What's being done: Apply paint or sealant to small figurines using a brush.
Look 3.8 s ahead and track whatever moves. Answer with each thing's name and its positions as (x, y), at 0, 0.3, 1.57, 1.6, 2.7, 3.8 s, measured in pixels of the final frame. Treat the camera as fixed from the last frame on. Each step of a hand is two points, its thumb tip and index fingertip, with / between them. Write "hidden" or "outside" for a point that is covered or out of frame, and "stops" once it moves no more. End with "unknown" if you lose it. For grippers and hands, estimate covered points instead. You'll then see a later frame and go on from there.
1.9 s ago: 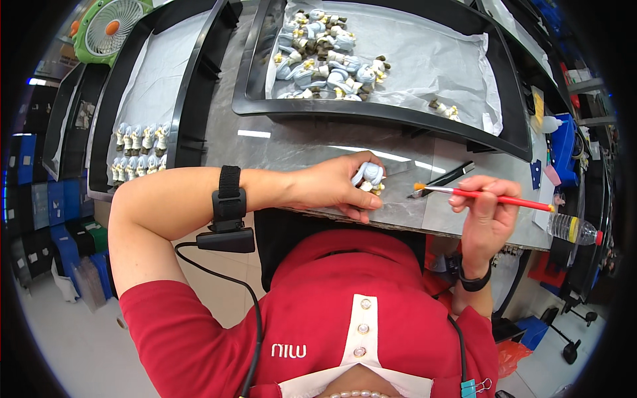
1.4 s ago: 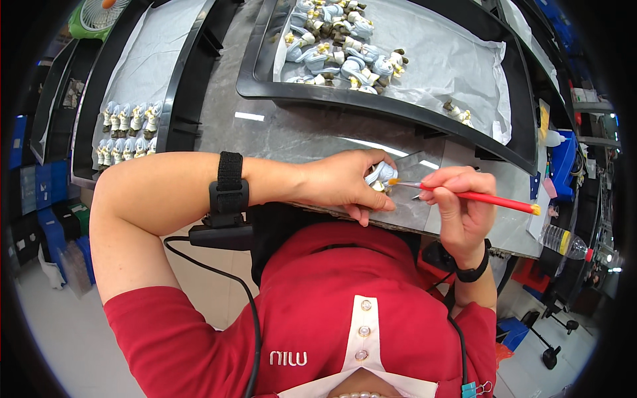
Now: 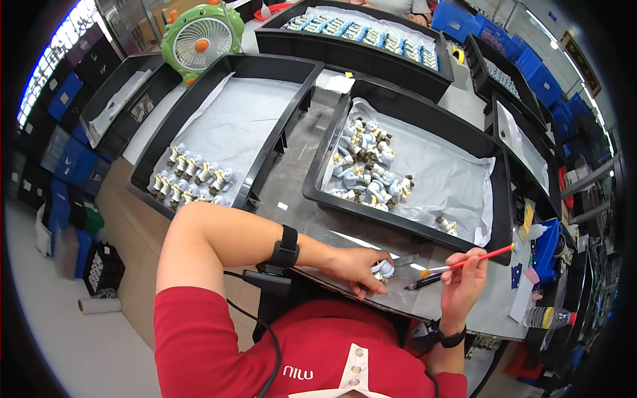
small blue-haired figurine: (383, 271) (384, 273) (370, 275) (371, 275) (375, 274) (379, 272)
red-handled paintbrush: (468, 261) (495, 243) (474, 219) (476, 218) (481, 220) (480, 210)
left hand: (384, 290)/(389, 273) (383, 292)/(390, 274) (371, 296)/(380, 281) (372, 296)/(380, 281) (375, 294)/(384, 280) (379, 291)/(386, 276)
right hand: (470, 257)/(466, 255) (502, 241)/(489, 233) (475, 215)/(459, 216) (475, 215)/(459, 217) (477, 215)/(467, 214) (479, 205)/(473, 207)

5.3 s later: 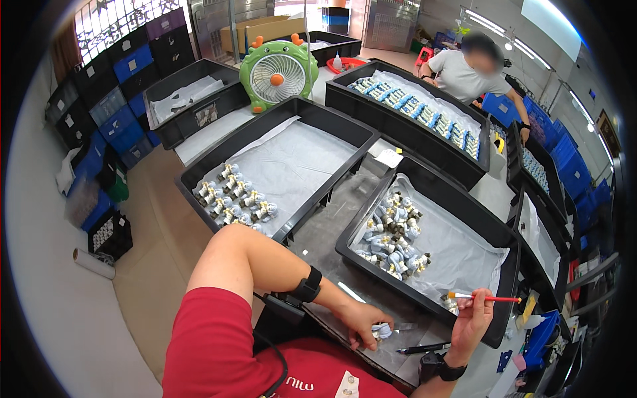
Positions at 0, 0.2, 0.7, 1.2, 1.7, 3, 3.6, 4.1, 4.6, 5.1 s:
small blue-haired figurine: (381, 331) (383, 333) (381, 331) (379, 330) (385, 328) (386, 330) (385, 332) (384, 333) (384, 332) (391, 342)
red-handled paintbrush: (485, 298) (493, 310) (484, 355) outside (458, 354) (429, 332) (446, 332) (428, 334) (429, 337) (457, 360)
left hand: (374, 349)/(388, 337) (374, 351)/(386, 340) (378, 352)/(392, 340) (375, 357)/(386, 341) (383, 346)/(393, 334) (383, 346)/(388, 338) (381, 347)/(388, 340) (383, 348)/(387, 340) (383, 347)/(389, 338) (391, 359)/(403, 342)
right hand: (484, 294)/(478, 292) (490, 300)/(484, 294) outside/(443, 325) outside/(392, 365) (464, 350)/(447, 338) (398, 331)/(403, 335) (425, 327)/(425, 333) (407, 330)/(409, 334) (408, 332)/(409, 335) (442, 356)/(443, 356)

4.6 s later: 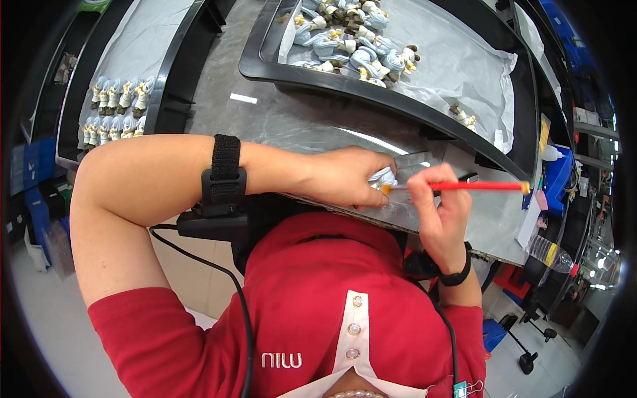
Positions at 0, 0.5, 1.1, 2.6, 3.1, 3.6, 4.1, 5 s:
small blue-haired figurine: (382, 179) (400, 200) (400, 198) (406, 198) (406, 202) (406, 202) (405, 198) (393, 175)
red-handled paintbrush: (456, 186) (497, 219) (498, 227) (472, 205) (488, 207) (474, 218) (476, 221) (508, 241)
left hand: (389, 205)/(391, 185) (409, 228)/(416, 194) (416, 221)/(415, 196) (417, 215)/(418, 195) (417, 221)/(421, 198) (414, 220)/(421, 197) (415, 214)/(418, 193) (410, 189)/(408, 166)
right hand: (422, 180)/(424, 184) (478, 214)/(477, 211) (468, 216)/(468, 212) (428, 205)/(435, 204) (445, 200)/(449, 200) (432, 213)/(440, 214) (438, 207)/(444, 209) (502, 228)/(496, 227)

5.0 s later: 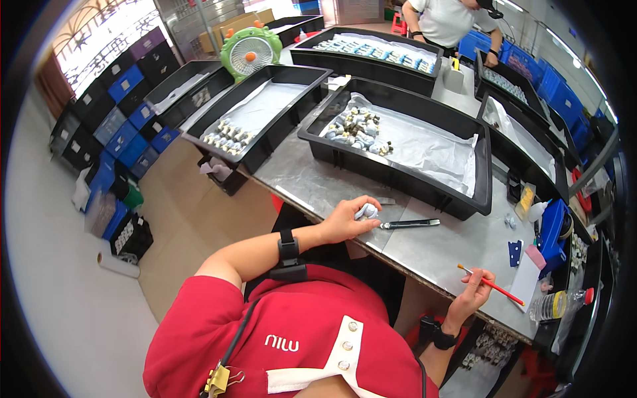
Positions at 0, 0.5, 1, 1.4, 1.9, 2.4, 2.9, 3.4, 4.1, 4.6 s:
small blue-haired figurine: (366, 212) (360, 210) (361, 217) (361, 220) (361, 221) (362, 221) (353, 217) (351, 217) (356, 220) (347, 218)
red-handled paintbrush: (491, 285) (492, 282) (494, 292) (494, 293) (493, 293) (492, 294) (485, 291) (483, 292) (486, 297) (480, 297)
left hand: (378, 222)/(379, 209) (373, 219)/(373, 206) (372, 228)/(374, 216) (372, 231)/(374, 218) (371, 233)/(375, 220) (370, 233)/(373, 219) (361, 229)/(366, 215) (359, 228)/(363, 215) (364, 230)/(369, 216) (355, 229)/(360, 216)

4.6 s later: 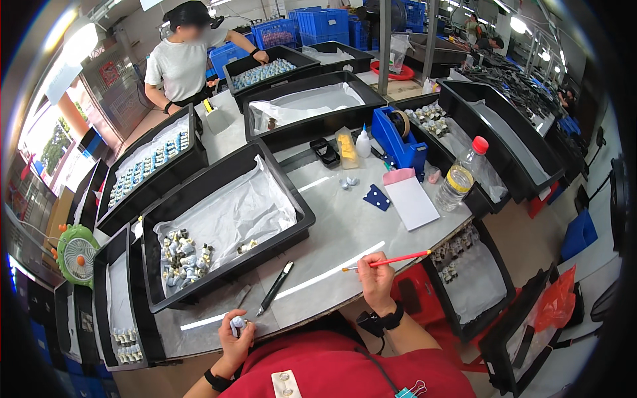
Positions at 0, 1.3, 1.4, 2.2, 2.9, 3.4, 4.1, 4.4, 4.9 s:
small blue-haired figurine: (238, 324) (221, 294) (218, 294) (228, 300) (232, 300) (243, 311) (239, 311) (220, 292) (229, 305)
red-handled paintbrush: (387, 261) (294, 247) (282, 249) (236, 255) (244, 282) (257, 263) (258, 266) (237, 256) (237, 264)
left hand: (252, 324)/(244, 313) (236, 306)/(227, 277) (232, 303)/(221, 273) (239, 304)/(236, 285) (241, 304)/(234, 291) (255, 315)/(247, 300) (252, 317)/(244, 299) (228, 296)/(223, 283) (238, 309)/(232, 295)
right hand: (360, 262)/(363, 266) (285, 255)/(287, 255) (274, 256)/(276, 256) (228, 268)/(232, 269) (229, 300)/(230, 297) (240, 283)/(246, 284) (239, 282)/(244, 284) (225, 272)/(229, 266) (224, 286)/(226, 283)

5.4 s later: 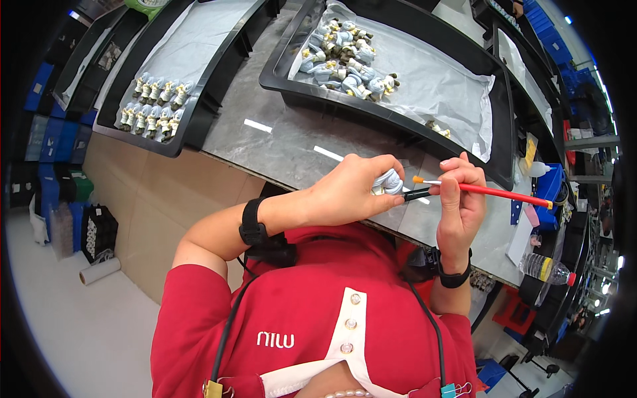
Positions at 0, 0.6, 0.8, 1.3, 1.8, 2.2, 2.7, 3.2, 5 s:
red-handled paintbrush: (483, 190) (468, 202) (489, 190) (485, 196) (473, 188) (465, 192) (504, 184) (471, 178) (477, 188)
right hand: (447, 177)/(444, 179) (429, 188)/(431, 191) (450, 175)/(452, 178) (450, 184)/(448, 187) (427, 176)/(431, 177) (415, 188)/(420, 188) (472, 171)/(468, 175) (425, 175)/(429, 174) (427, 179)/(434, 180)

